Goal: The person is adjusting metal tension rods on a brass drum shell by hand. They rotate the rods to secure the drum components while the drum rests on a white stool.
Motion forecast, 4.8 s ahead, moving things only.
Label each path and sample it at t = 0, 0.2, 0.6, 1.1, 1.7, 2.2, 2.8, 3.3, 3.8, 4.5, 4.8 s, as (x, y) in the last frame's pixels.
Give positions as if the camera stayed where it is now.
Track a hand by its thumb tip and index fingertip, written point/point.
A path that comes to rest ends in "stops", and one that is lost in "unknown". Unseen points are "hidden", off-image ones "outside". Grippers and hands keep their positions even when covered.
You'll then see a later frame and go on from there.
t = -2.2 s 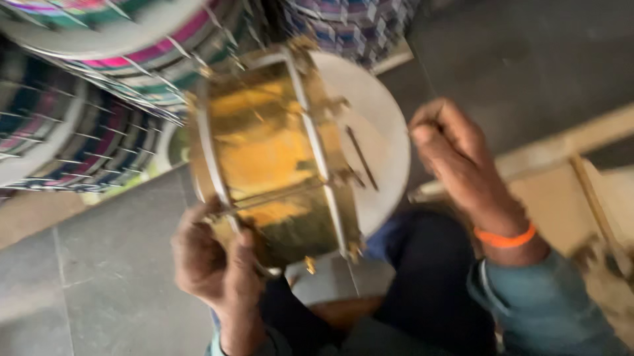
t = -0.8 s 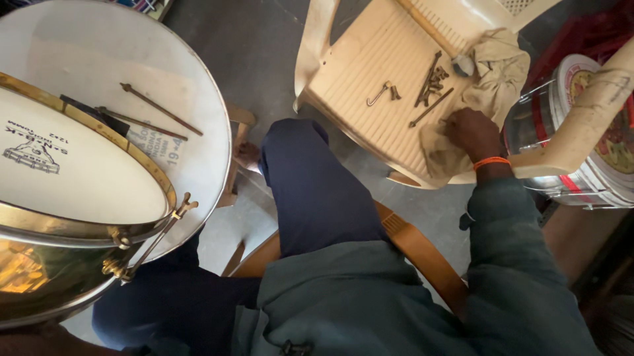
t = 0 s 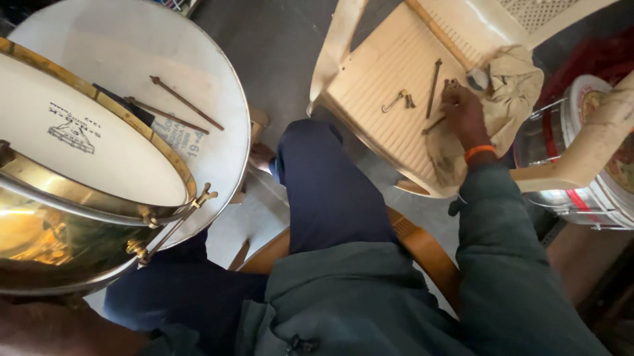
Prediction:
brass snare drum: (79, 173) (33, 166) (74, 178) (77, 174) (81, 176) (77, 176) (77, 176) (80, 175) (82, 171) (81, 168) (77, 166)
brass wing nut: hidden (458, 73) (240, 83) (137, 66) (139, 65) (127, 72) (141, 68) (135, 69) (132, 70) (135, 69) (136, 66)
left hand: (3, 285)/outside outside (19, 214)/outside (36, 212)/outside (41, 213)/outside (38, 212)/outside (41, 210)/outside (40, 209)/outside (44, 206)/outside (50, 203)/outside (49, 203)/outside
right hand: (440, 99)/(442, 91) (457, 77)/(456, 71) (249, 80)/(245, 68) (158, 60)/(169, 53) (161, 59)/(184, 56) (137, 55)/(151, 58) (154, 68)/(159, 57) (126, 54)/(161, 61) (137, 72)/(149, 63) (117, 60)/(161, 56) (145, 26)/(133, 41)

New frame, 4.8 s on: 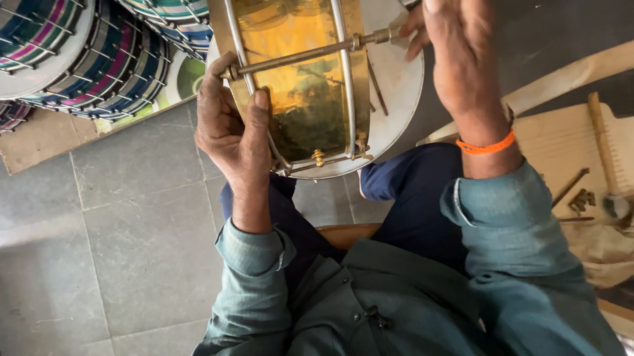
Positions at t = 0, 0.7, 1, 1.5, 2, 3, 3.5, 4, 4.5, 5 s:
brass snare drum: (294, 77) (294, 74) (296, 73) (296, 73) (304, 63) (301, 52) (301, 54) (300, 57) (299, 63) (288, 69)
brass wing nut: (393, 34) (391, 35) (393, 35) (393, 36) (401, 32) (396, 22) (384, 15) (392, 33) (394, 54) (395, 75)
left hand: (260, 91)/(227, 63) (259, 91)/(228, 64) (260, 90)/(229, 64) (263, 90)/(232, 63) (273, 92)/(241, 58) (273, 77)/(243, 43) (271, 73)/(243, 38) (272, 89)/(242, 56) (271, 105)/(243, 79) (259, 125)/(229, 102)
right hand: (429, 11)/(406, 16) (400, 11)/(413, 49) (421, 16)/(401, 14) (393, 49)/(406, 20) (431, 24)/(407, 21) (412, 26)/(399, 35) (430, 22)/(398, 1) (435, 47)/(399, 43) (436, 58)/(403, 48) (442, 56)/(406, 51)

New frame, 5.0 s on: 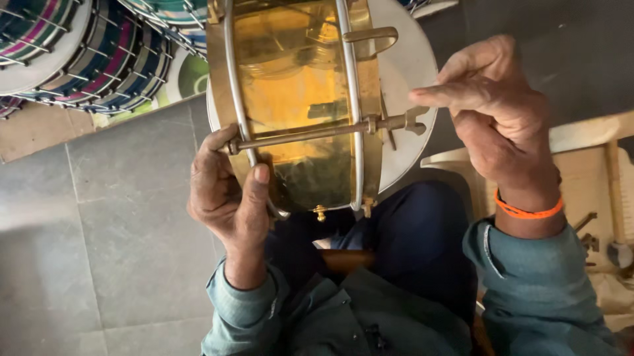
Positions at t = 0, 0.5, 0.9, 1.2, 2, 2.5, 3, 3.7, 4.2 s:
brass snare drum: (295, 104) (284, 100) (290, 93) (296, 92) stops
brass wing nut: (408, 121) (388, 129) (387, 104) (388, 91) (390, 81) (389, 86) (388, 83) (394, 99) (395, 100)
left hand: (261, 163)/(230, 134) (247, 166)/(216, 140) (253, 146)/(222, 113) (260, 136)/(231, 102) (265, 124)/(236, 94) (262, 126)/(232, 94) (264, 128)/(232, 96) stops
right hand: (461, 104)/(423, 102) (433, 139)/(403, 139) (434, 113)/(382, 104) (454, 107)/(406, 78) (441, 105)/(402, 96) (443, 113)/(400, 101) (442, 96)/(409, 85) (421, 113)/(407, 107) (406, 68)/(390, 68)

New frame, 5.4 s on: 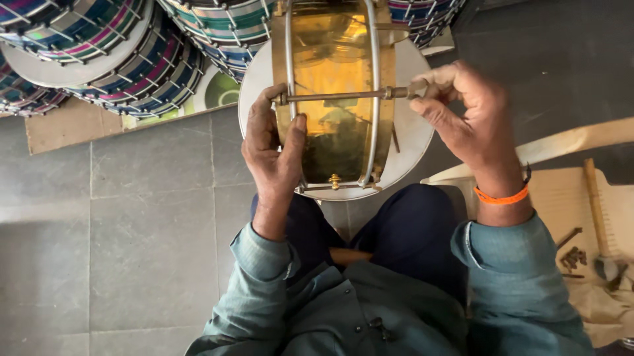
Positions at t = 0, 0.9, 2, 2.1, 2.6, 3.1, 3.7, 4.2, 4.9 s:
right hand: (405, 100)/(414, 79) (418, 73)/(418, 98) (410, 112)/(415, 74) (404, 99)/(418, 83) (413, 90)/(420, 103) (413, 86)/(427, 102) (397, 104)/(410, 69) (415, 82)/(413, 93) (406, 93)/(425, 99)

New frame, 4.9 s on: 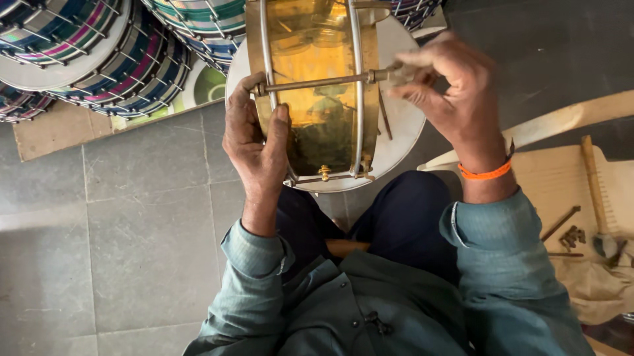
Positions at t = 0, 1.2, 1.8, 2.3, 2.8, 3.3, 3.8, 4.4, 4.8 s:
brass snare drum: (313, 83) (317, 83) (318, 82) (319, 80) (318, 82) (323, 83) (331, 76) stops
brass wing nut: (394, 74) (394, 75) (393, 72) (394, 71) (391, 70) (395, 66) (399, 65) (393, 60) (395, 59)
left hand: (280, 112)/(258, 80) (285, 109)/(260, 74) (286, 108)/(265, 73) (285, 106)/(262, 70) (286, 107)/(265, 77) (285, 98)/(276, 102) (301, 88)/(285, 114) (294, 83)/(282, 107) (291, 89)/(290, 110)
right hand: (394, 77)/(414, 83) (401, 47)/(410, 82) (400, 65)/(396, 66) (400, 49)/(404, 81) (380, 75)/(399, 57) (360, 93)/(375, 92) (360, 85)/(360, 58) (357, 82)/(357, 51) (360, 81)/(358, 51)

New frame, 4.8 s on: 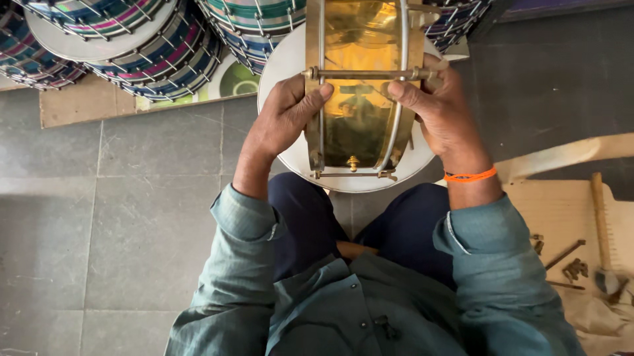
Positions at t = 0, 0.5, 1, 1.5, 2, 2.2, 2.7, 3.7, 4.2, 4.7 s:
left hand: (326, 88)/(321, 109) (325, 86)/(341, 93) (294, 78)/(322, 91) (317, 32)/(328, 45) (316, 25)/(336, 26) (315, 23)/(334, 27) (312, 26)/(328, 29) (315, 26)/(330, 35) (314, 24)/(333, 27) (330, 134)/(325, 128)
right hand: (394, 89)/(394, 62) (422, 83)/(419, 67) (440, 25)/(416, 38) (415, 33)/(401, 24) (440, 83)/(466, 49) (427, 90)/(447, 56) (431, 71)/(433, 89) (430, 97)/(440, 69) (437, 68)/(428, 79) (389, 146)/(389, 116)

